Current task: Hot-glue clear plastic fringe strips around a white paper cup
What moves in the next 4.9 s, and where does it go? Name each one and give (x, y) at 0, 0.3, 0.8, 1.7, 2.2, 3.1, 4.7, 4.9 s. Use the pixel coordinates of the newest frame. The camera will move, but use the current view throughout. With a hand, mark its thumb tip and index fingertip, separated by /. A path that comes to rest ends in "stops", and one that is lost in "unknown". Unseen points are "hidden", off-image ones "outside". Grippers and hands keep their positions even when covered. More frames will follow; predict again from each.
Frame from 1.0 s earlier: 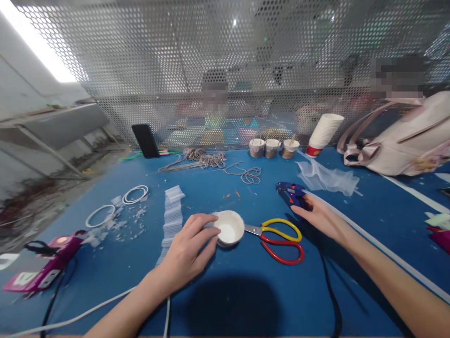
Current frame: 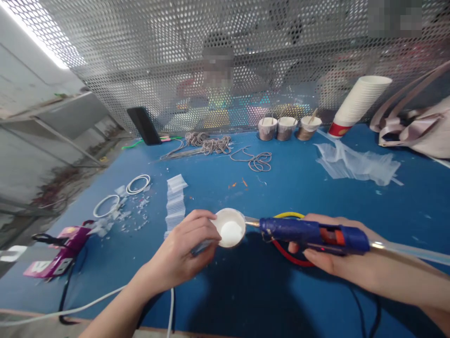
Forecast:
blue hot glue gun: (313, 235) (287, 244) (261, 239) (250, 233) (245, 243) (248, 245) (295, 183) (293, 185)
left hand: (214, 239)/(225, 245) (214, 239)/(222, 248) (219, 242)/(228, 247) (219, 244)/(222, 253) (217, 250)/(220, 259) (217, 246)/(222, 256) (209, 249)/(221, 240) (207, 253)/(219, 242)
right hand: (300, 252)/(292, 249) (285, 261)/(280, 259) (265, 262)/(265, 261) (255, 255)/(270, 260) (252, 266)/(254, 268) (251, 263)/(259, 267) (292, 188)/(292, 195) (287, 193)/(291, 195)

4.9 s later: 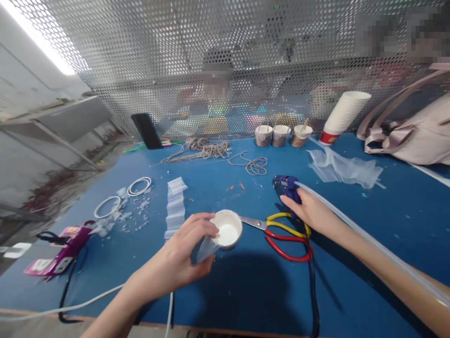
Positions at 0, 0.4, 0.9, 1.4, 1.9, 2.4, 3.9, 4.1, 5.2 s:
left hand: (205, 251)/(218, 240) (205, 250)/(214, 254) (210, 241)/(218, 244) (213, 249)/(220, 252) (209, 260)/(221, 252) (217, 245)/(226, 247) (215, 242)/(218, 241) (212, 242)/(222, 225) (216, 226)/(225, 201)
right hand: (282, 196)/(286, 197) (310, 238)/(316, 247) (235, 246)/(227, 249) (233, 249)/(223, 251) (231, 245)/(223, 250) (230, 241)/(224, 247) (228, 237)/(226, 241) (233, 234)/(226, 235) (228, 235)/(224, 235)

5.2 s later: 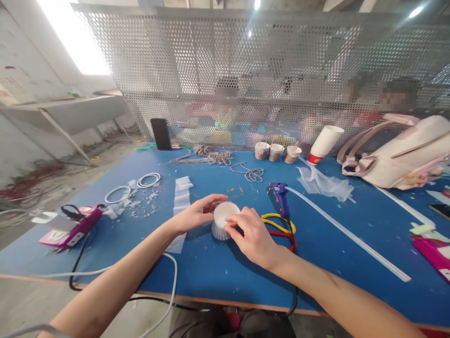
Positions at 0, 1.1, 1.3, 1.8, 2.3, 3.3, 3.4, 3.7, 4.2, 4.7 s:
white paper cup with clear fringe: (225, 221) (222, 218) (221, 219) (208, 237) (216, 239) (219, 233) stops
left hand: (217, 219)/(227, 200) (223, 233)/(217, 199) (216, 216)/(218, 202) (216, 219)/(209, 215) (219, 215)/(223, 212) (205, 258)/(214, 257) stops
right hand: (229, 224)/(225, 224) (240, 212)/(235, 207) (238, 218)/(230, 210) (234, 231)/(224, 228) (232, 243)/(221, 244) (229, 248)/(220, 247) (228, 249)/(219, 249) (228, 250)/(218, 250) (228, 250)/(217, 250) (220, 247)/(220, 252)

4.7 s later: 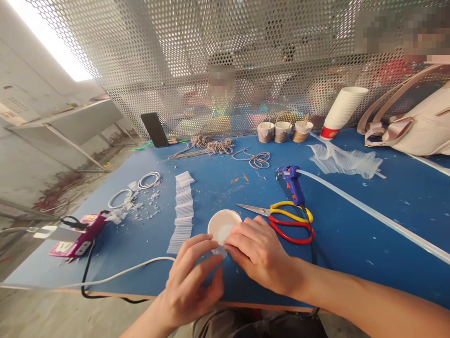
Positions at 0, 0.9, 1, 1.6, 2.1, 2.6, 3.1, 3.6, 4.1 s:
white paper cup with clear fringe: (224, 230) (229, 224) (230, 224) (234, 226) (220, 203) (235, 212) (243, 225) (246, 233) (250, 238)
left hand: (212, 261)/(223, 260) (218, 237)/(228, 229) (214, 235)/(225, 220) (212, 239)/(221, 196) (220, 210)/(200, 182) (241, 232)/(219, 185) (235, 244)/(228, 195) (239, 252)/(232, 198) (241, 260)/(235, 201)
right hand: (227, 246)/(227, 251) (235, 232)/(231, 236) (238, 231)/(229, 232) (250, 211)/(243, 201) (249, 200)/(247, 194) (244, 199)/(245, 204) (245, 204)/(243, 203) (247, 203)/(247, 215) (248, 213)/(250, 223)

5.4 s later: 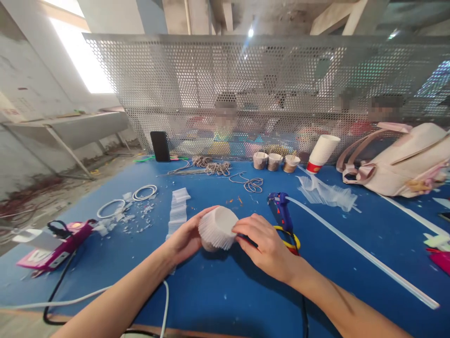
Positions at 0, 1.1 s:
white paper cup with clear fringe: (218, 229) (205, 223)
left hand: (209, 217)/(219, 208) (165, 224)/(157, 239)
right hand: (239, 236)/(232, 237) (274, 258)/(265, 253)

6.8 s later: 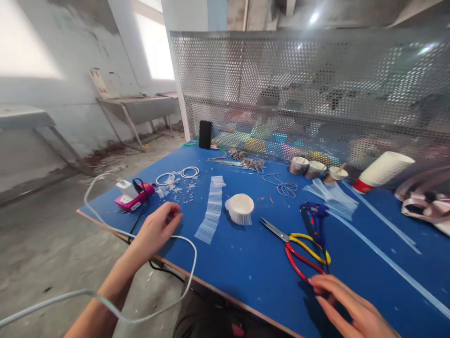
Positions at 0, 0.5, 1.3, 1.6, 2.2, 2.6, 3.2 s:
red and yellow handled scissors: (299, 252) (297, 245) (288, 251) (289, 253) (280, 244) (281, 243) (297, 236)
long clear plastic fringe strip: (212, 209) (212, 209) (212, 209) (212, 209) (212, 209) (212, 209) (225, 207)
left hand: (181, 215)/(180, 215) (208, 239)/(212, 237) (234, 214)/(236, 215) (228, 212)/(236, 208) (205, 216)/(203, 213) stops
right hand: (323, 298)/(309, 284) (301, 259)/(286, 246) (284, 249)/(283, 237) (283, 252)/(283, 237) (282, 250)/(281, 249) (285, 248)/(283, 248) (297, 229)/(298, 238)

